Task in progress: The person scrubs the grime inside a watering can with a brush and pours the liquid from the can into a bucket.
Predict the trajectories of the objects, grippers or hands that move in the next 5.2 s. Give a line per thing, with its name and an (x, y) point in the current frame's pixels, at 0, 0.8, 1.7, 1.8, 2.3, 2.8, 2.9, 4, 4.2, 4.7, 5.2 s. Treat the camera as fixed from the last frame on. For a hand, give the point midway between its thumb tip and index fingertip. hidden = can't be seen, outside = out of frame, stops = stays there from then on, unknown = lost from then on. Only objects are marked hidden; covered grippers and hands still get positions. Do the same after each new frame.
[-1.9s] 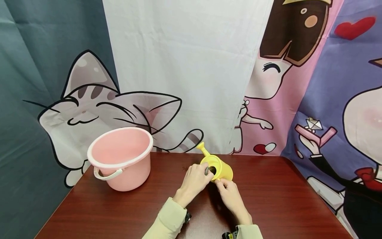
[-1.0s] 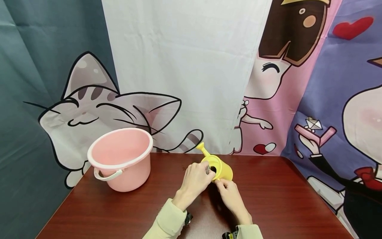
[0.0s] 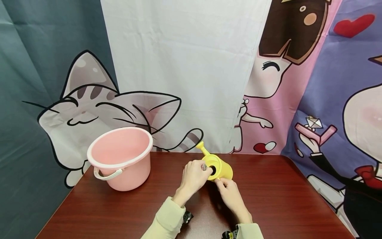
small gray brush: (205, 167) (207, 168) (209, 170) (210, 171) (215, 175) (211, 172) (210, 172) (205, 167) (205, 167) (205, 168) (207, 171)
left hand: (205, 173) (206, 174) (206, 175) (207, 176) (214, 181) (208, 178) (207, 177) (204, 174) stops

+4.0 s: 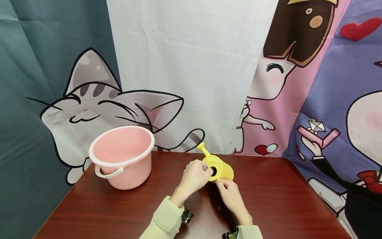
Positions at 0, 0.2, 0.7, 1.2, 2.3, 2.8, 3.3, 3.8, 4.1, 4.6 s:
left hand: (205, 174) (205, 175) (204, 175) (205, 177) (202, 175) (200, 174) (201, 174) (200, 174) (198, 173) (195, 172)

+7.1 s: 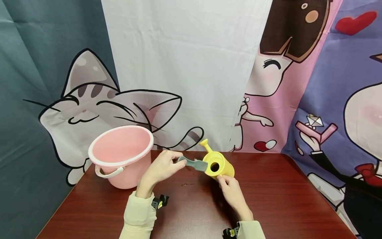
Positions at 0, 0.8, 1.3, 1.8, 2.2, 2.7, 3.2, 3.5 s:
small gray brush: (192, 163) (182, 158) (180, 157) (185, 166) (190, 172) (187, 171) stops
left hand: (181, 165) (176, 162) (176, 163) (184, 170) (189, 175) (194, 182) (192, 184) (192, 186)
right hand: (220, 183) (221, 183) (221, 183) (222, 182) (223, 182) (225, 181) stops

